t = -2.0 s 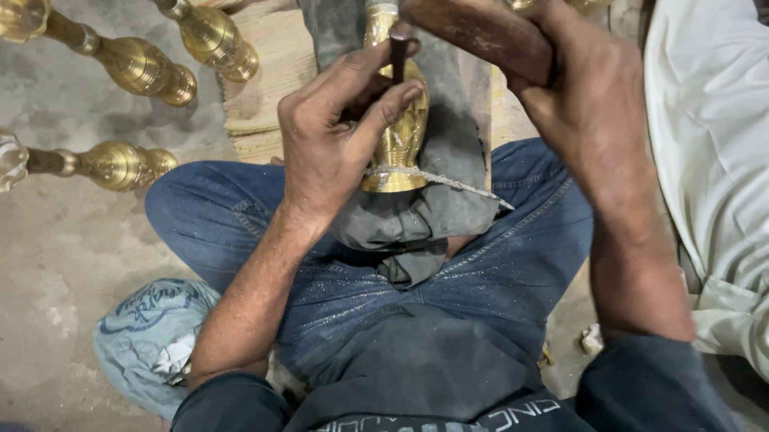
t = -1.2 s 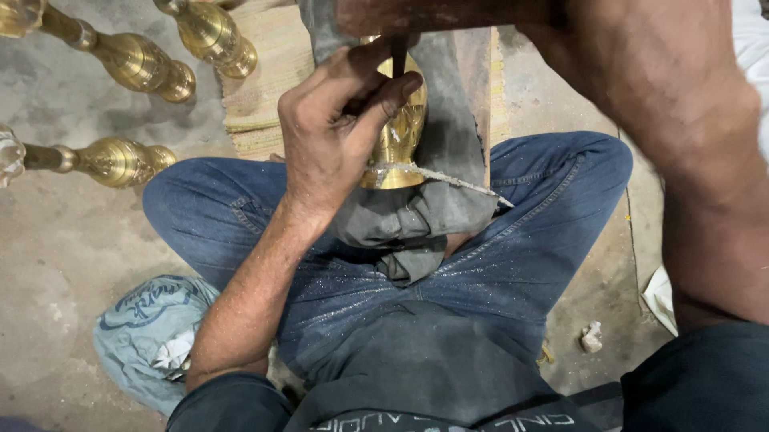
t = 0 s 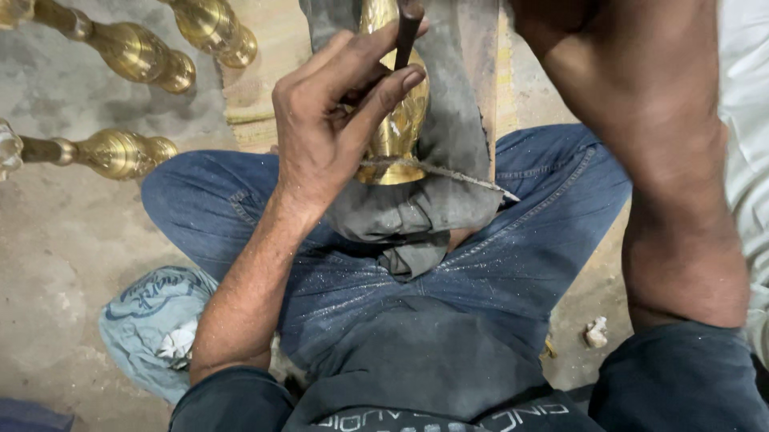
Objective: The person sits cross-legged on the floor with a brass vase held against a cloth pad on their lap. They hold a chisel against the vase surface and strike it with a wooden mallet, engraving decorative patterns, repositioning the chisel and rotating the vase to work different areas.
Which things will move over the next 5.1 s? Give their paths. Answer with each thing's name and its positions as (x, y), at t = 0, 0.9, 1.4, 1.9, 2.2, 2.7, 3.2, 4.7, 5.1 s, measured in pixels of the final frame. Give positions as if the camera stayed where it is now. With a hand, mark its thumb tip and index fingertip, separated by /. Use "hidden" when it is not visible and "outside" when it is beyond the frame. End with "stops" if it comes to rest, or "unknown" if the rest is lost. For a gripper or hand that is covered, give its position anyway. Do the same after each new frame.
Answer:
dark metal chisel: (405, 42) (394, 55) (397, 52) (394, 50) (395, 52) (398, 53) (398, 57) (335, 55) (423, 49)
wooden mallet: (559, 12) (549, 7) (475, 13) (527, 15) (562, 16) (561, 21) (560, 25) (412, 33) (503, 27)
engraved brass vase: (396, 94) (396, 94) (396, 94) (396, 94) (396, 94) (396, 94) (396, 94) (383, 79) (392, 90)
left hand: (416, 84)/(404, 33) (408, 90)/(398, 39) (405, 87)/(393, 39) (406, 89)/(394, 45) (406, 88)/(394, 46) (404, 90)/(398, 52) (408, 93)/(397, 59) (361, 86)/(349, 38) (418, 88)/(421, 33)
right hand: (548, 24)/(573, 28) (563, 17)/(577, 9) (558, 23)/(580, 10) (566, 26)/(580, 26) (549, 28)/(564, 12) (561, 28)/(589, 24) (547, 32)/(569, 8) (399, 103)/(437, 19) (485, 80)/(526, 30)

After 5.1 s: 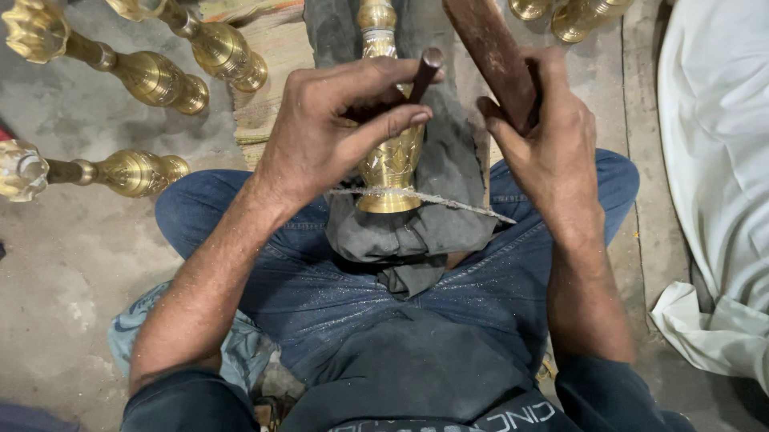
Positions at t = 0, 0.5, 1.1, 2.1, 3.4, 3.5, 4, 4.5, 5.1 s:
dark metal chisel: (422, 82) (351, 48) (405, 92) (407, 84) (420, 77) (420, 77) (424, 77) stops
wooden mallet: (499, 60) (496, 67) (503, 72) (503, 61) (536, 64) (557, 64) (594, 70) (548, 74) (592, 73)
left hand: (417, 117)/(420, 67) (366, 80)/(361, 44) (399, 125)/(396, 80) (404, 119)/(403, 75) (410, 119)/(409, 72) (409, 120)/(411, 71) (408, 114)/(415, 69) (412, 111)/(414, 68) (415, 107)/(424, 60)
right hand: (483, 108)/(521, 63) (500, 117)/(520, 67) (504, 106)/(518, 52) (562, 82)/(567, 70) (539, 85)/(557, 68) (540, 88)/(563, 71) (535, 86)/(556, 67) (534, 108)/(555, 84) (537, 101)/(551, 71)

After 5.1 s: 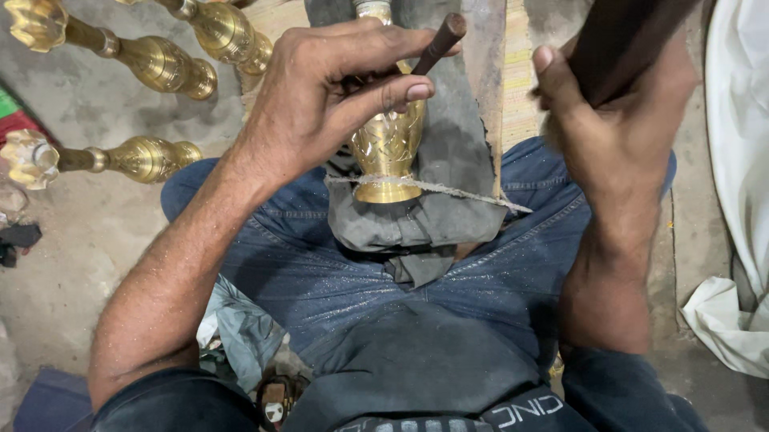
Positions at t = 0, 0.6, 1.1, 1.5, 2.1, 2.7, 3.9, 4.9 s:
dark metal chisel: (434, 53) (435, 51) (438, 53) (438, 51) (437, 51) (445, 52) (415, 34) (411, 33)
wooden mallet: (622, 46) (540, 37) (619, 44) (628, 47) (532, 41) (583, 50) (520, 19) outside
left hand: (420, 89)/(429, 37) (417, 92)/(424, 41) (420, 90)/(435, 38) (423, 89)/(434, 38) (426, 92)/(442, 43) (427, 90)/(443, 42) (409, 81)/(412, 35) (411, 80)/(415, 38)
right hand: (557, 79)/(574, 44) (543, 68)/(572, 53) (563, 76)/(581, 35) (552, 46)/(585, 37) (563, 72)/(579, 36) (548, 79)/(571, 53) (519, 61)/(543, 23) outside

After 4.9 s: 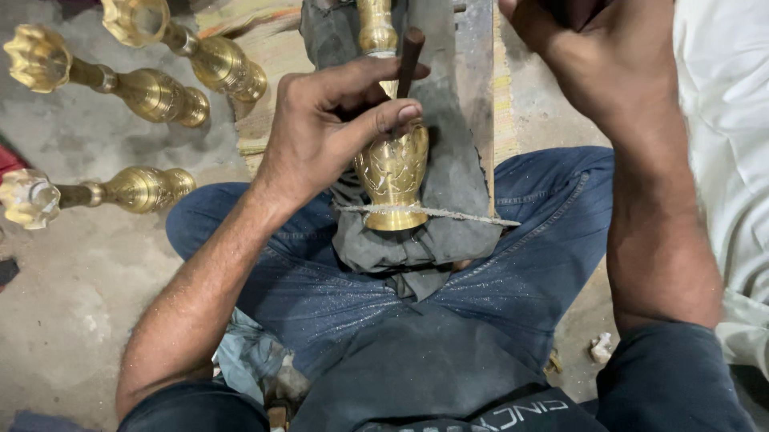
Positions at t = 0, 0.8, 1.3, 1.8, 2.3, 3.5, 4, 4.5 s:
dark metal chisel: (407, 68) (410, 67) (412, 66) (415, 64) (415, 64) (421, 66) stops
wooden mallet: (577, 10) (574, 20) (577, 20) (583, 15) (540, 22) (545, 43) (539, 38) (551, 48)
left hand: (409, 111)/(411, 72) (408, 109)/(410, 66) (410, 106)/(410, 64) (412, 105)/(419, 65) (414, 106)/(420, 64) (412, 105)/(426, 68) (413, 106)/(428, 66) (409, 109)/(422, 73)
right hand: (526, 12)/(536, 22) (539, 41)/(555, 49) (528, 33)/(536, 37) (535, 19)/(541, 28) (562, 11)/(554, 13) (535, 71)/(558, 51) (530, 74)/(573, 87) (531, 75)/(554, 50)

